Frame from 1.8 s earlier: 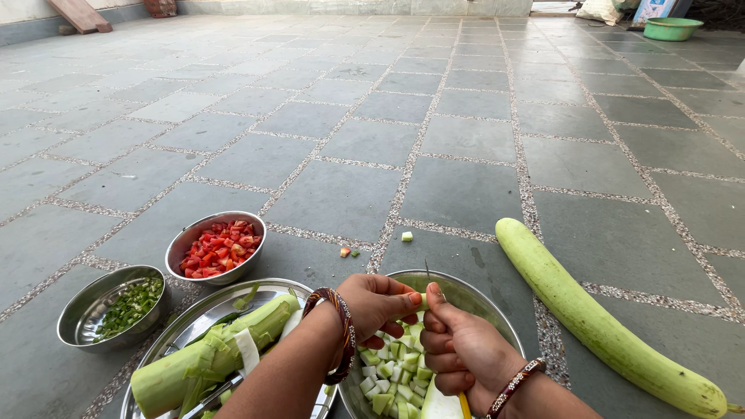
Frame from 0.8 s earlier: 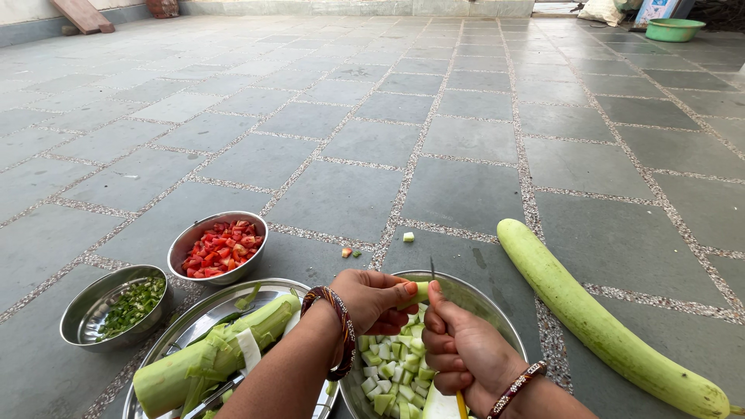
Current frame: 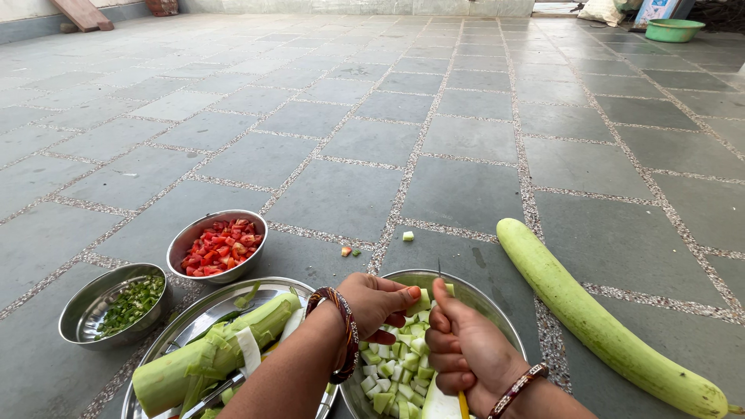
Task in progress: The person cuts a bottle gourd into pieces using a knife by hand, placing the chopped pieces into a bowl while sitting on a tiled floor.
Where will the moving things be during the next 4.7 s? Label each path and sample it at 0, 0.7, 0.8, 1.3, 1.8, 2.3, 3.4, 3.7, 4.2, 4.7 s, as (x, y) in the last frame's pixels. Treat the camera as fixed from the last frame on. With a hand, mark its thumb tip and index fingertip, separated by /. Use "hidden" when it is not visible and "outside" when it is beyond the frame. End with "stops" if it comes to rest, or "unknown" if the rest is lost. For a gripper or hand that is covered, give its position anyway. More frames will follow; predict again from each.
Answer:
yellow-handled knife: (445, 305) (429, 310) (429, 306) (448, 307) (445, 327) (443, 341) (434, 269) (438, 270) (413, 280) (397, 307)
peeled bottle gourd wedge: (442, 404) (442, 404) (442, 404) (442, 404) (444, 406) outside (416, 311) (410, 304) (407, 312) (400, 303)
left hand: (423, 291)/(419, 303) (426, 288)/(440, 296) (427, 288)/(440, 298) (410, 313)/(414, 299) (437, 325)/(421, 310) (428, 389)/(417, 381) (417, 279)/(418, 291) (408, 265)/(413, 296) (398, 272)/(416, 292) (382, 273)/(399, 279)
right hand: (440, 280)/(446, 327) (434, 284)/(443, 328) (436, 287)/(447, 330) (423, 346)/(446, 337) (446, 417)/(451, 325) outside/(450, 332) (445, 282)/(434, 299) (422, 296)/(429, 299) (408, 314)/(413, 318) (384, 335)/(387, 332)

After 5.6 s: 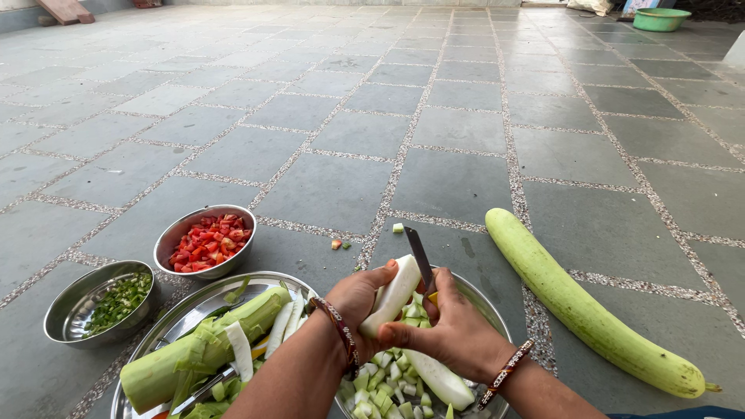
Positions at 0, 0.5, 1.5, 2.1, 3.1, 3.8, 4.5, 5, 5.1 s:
yellow-handled knife: (425, 270) (421, 264) (378, 286) hidden (471, 321) (273, 173) (168, 236) (272, 247) (289, 249)
peeled bottle gourd wedge: (391, 296) (392, 295) (394, 283) (373, 268) (430, 281) (245, 207) (211, 218) (198, 253) (183, 250)
left hand: (389, 263)/(419, 283) (392, 261)/(415, 279) (372, 255)/(398, 264) (363, 252)/(384, 260) (432, 279)/(400, 242) (237, 188)/(269, 182) (176, 214)/(206, 201) (164, 248)/(195, 238) (160, 250)/(192, 242)
right hand: (384, 330)/(413, 285) (384, 335)/(413, 294) (375, 334)/(383, 289) (384, 298)/(387, 347) (456, 266)/(447, 280) (246, 207)/(303, 213) (148, 256)/(221, 284) (177, 277)/(200, 335) (182, 273)/(221, 325)

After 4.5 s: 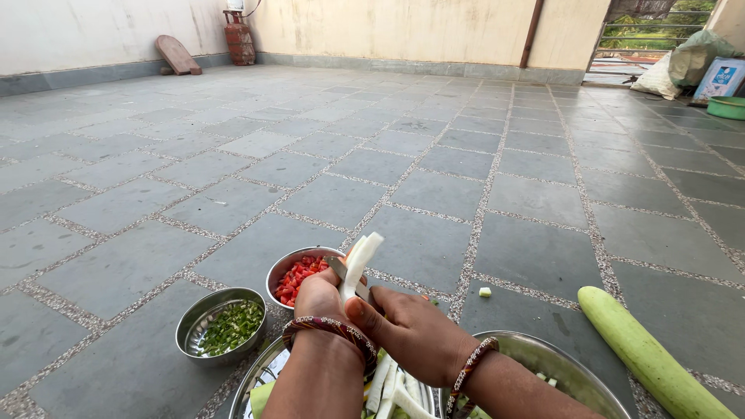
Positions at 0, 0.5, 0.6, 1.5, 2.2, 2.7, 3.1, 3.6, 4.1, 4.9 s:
yellow-handled knife: (354, 283) (428, 303) (441, 306) (550, 335) (572, 369) (572, 378) (564, 368) (575, 370) stops
peeled bottle gourd wedge: (357, 268) (333, 297) (323, 292) (522, 345) (524, 345) (532, 349) (529, 355) (533, 349) stops
left hand: (331, 261)/(355, 252) (307, 288)/(331, 282) (306, 290)/(330, 286) (524, 315)/(513, 336) (523, 347)/(517, 343) (531, 353)/(527, 347) (533, 357)/(527, 353) (528, 348)/(522, 353) (525, 355)/(520, 352) (530, 348)/(524, 354)
right hand: (353, 299)/(381, 330) (350, 318)/(360, 375) (354, 316)/(384, 368) (544, 339)/(537, 370) (573, 327)/(582, 381) (563, 333)/(572, 387) (558, 335)/(567, 384) (569, 333)/(576, 383) stops

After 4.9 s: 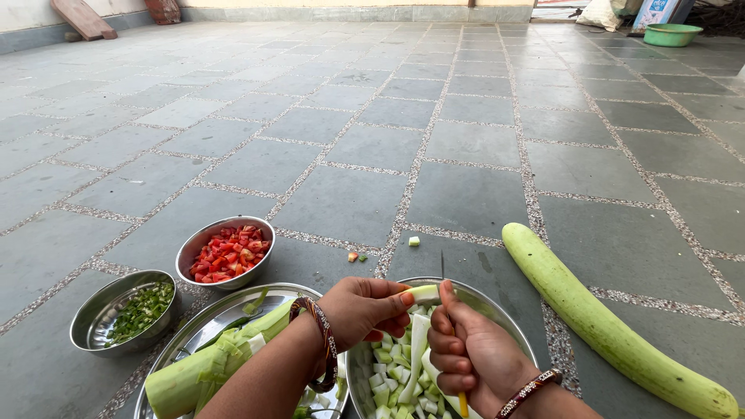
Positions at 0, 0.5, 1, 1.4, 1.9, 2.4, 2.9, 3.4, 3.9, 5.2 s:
yellow-handled knife: (449, 317) (441, 315) (435, 310) (427, 294) (448, 319) (452, 321) (452, 298) (432, 295) (425, 301) (448, 293)
long thin bottle gourd strip: (416, 355) (416, 355) (416, 355) (416, 355) (416, 355) (416, 355) (424, 336) (405, 326) (387, 326) (404, 311)
left hand: (413, 295)/(413, 301) (419, 300)/(420, 307) (420, 298)/(425, 306) (421, 295)/(430, 300) (398, 309)/(403, 296) (417, 338)/(413, 323) (418, 314)/(414, 300) (402, 289)/(409, 296) (410, 293)/(415, 302) (418, 294)/(426, 302)
right hand: (446, 276)/(449, 330) (440, 282)/(450, 335) (433, 282)/(449, 335) (422, 289)/(421, 326) (439, 283)/(448, 325) (442, 279)/(448, 328) (430, 291)/(438, 322) (423, 295)/(409, 322) (423, 291)/(422, 335) (436, 280)/(440, 326)

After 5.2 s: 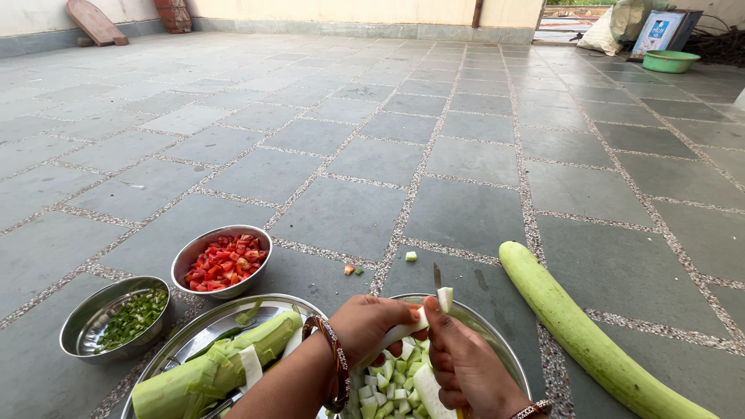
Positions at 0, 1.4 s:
long thin bottle gourd strip: (396, 333) (413, 306)

